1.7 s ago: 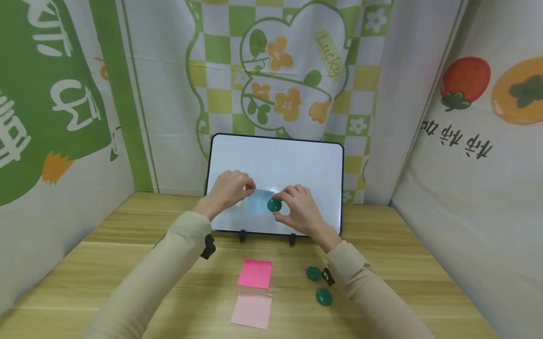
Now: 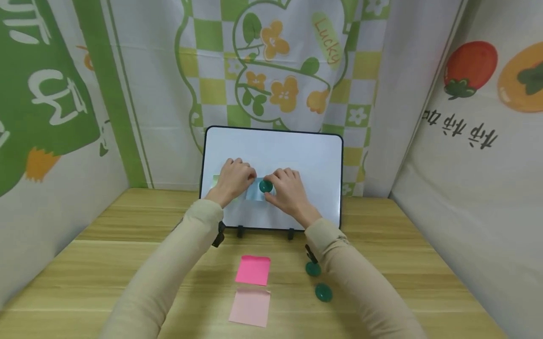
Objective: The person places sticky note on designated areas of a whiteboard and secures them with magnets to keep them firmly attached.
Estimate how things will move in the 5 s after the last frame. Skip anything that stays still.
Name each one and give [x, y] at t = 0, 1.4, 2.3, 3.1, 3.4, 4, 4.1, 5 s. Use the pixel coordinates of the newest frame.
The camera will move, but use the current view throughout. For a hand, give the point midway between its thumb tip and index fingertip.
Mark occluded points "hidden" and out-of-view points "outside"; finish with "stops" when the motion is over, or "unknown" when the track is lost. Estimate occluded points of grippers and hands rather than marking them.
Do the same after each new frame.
left hand: [248, 177] [248, 176] [248, 176] [247, 182] [245, 184] [243, 193] [242, 196] [241, 216]
right hand: [258, 186] [254, 179] [254, 180] [261, 182] [263, 187] [267, 195] [267, 196] [272, 207]

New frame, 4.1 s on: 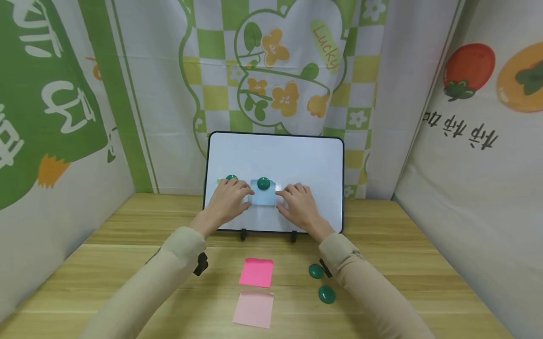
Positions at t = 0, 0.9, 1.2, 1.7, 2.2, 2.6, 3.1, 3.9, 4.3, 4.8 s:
left hand: [245, 198] [244, 218] [243, 227] [243, 239] [243, 253] [243, 261] [243, 269] [242, 274] [243, 278] [241, 279]
right hand: [270, 199] [275, 210] [277, 214] [281, 223] [284, 229] [288, 235] [295, 242] [299, 254] [301, 265] [304, 271]

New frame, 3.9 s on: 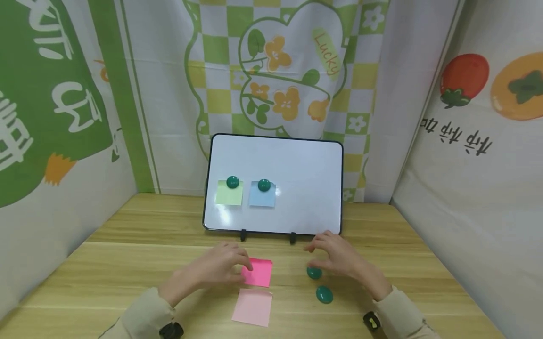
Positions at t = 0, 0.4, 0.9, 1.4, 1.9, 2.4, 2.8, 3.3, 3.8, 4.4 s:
round green magnet: [324, 294] [324, 294] [324, 294] [324, 294] [324, 294] [324, 295] [323, 296] [322, 294] [320, 290] [315, 281]
left hand: [242, 272] [243, 276] [241, 277] [240, 280] [241, 280] [240, 289] [238, 288] stops
right hand: [298, 255] [301, 265] [303, 271] [306, 276] [308, 284] [311, 292] [314, 293] [314, 292] [311, 289] [305, 279]

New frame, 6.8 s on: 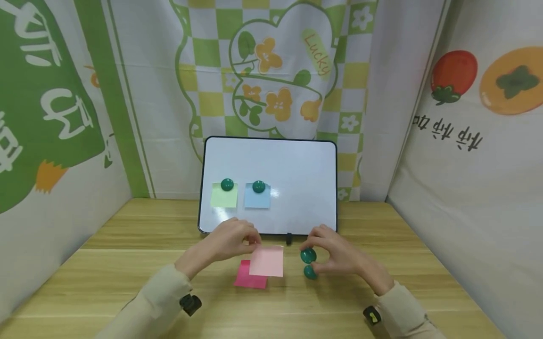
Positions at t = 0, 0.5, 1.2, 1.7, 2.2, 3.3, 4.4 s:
pale pink sticky note: [266, 261] [273, 247] [281, 228] [285, 220] [289, 212] [289, 198] [287, 196]
round green magnet: [308, 255] [307, 249] [305, 244] [304, 241] [305, 240] [305, 230] [298, 205]
left hand: [252, 245] [258, 232] [266, 215] [270, 207] [274, 200] [274, 188] [273, 185]
right hand: [298, 256] [296, 249] [295, 243] [295, 240] [296, 239] [295, 229] [289, 205]

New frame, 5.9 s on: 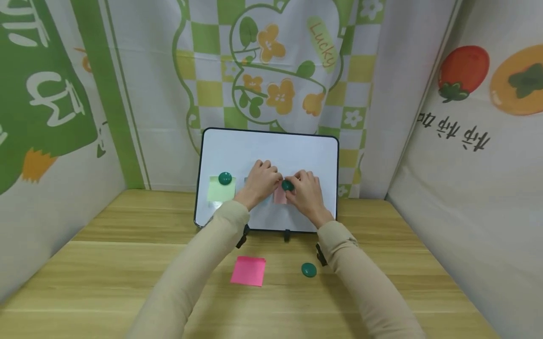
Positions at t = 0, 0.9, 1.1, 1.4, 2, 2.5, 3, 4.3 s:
left hand: [274, 179] [273, 179] [273, 179] [273, 179] [268, 183] [263, 189] [259, 199] [249, 222]
right hand: [279, 184] [278, 184] [278, 184] [279, 186] [279, 193] [280, 201] [281, 209] [285, 222]

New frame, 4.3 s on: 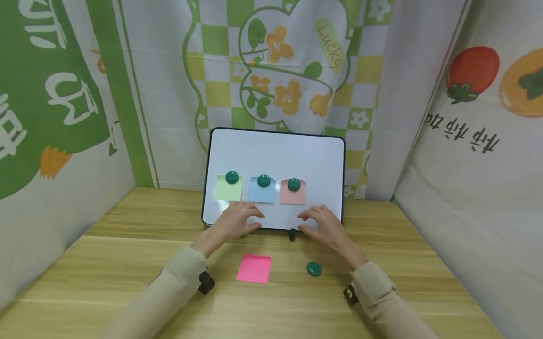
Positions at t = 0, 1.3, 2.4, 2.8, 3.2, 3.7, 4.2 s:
left hand: [255, 220] [255, 236] [252, 256] [250, 259] [248, 258] stops
right hand: [291, 221] [295, 236] [298, 248] [299, 251] [301, 255] [302, 261] [303, 264]

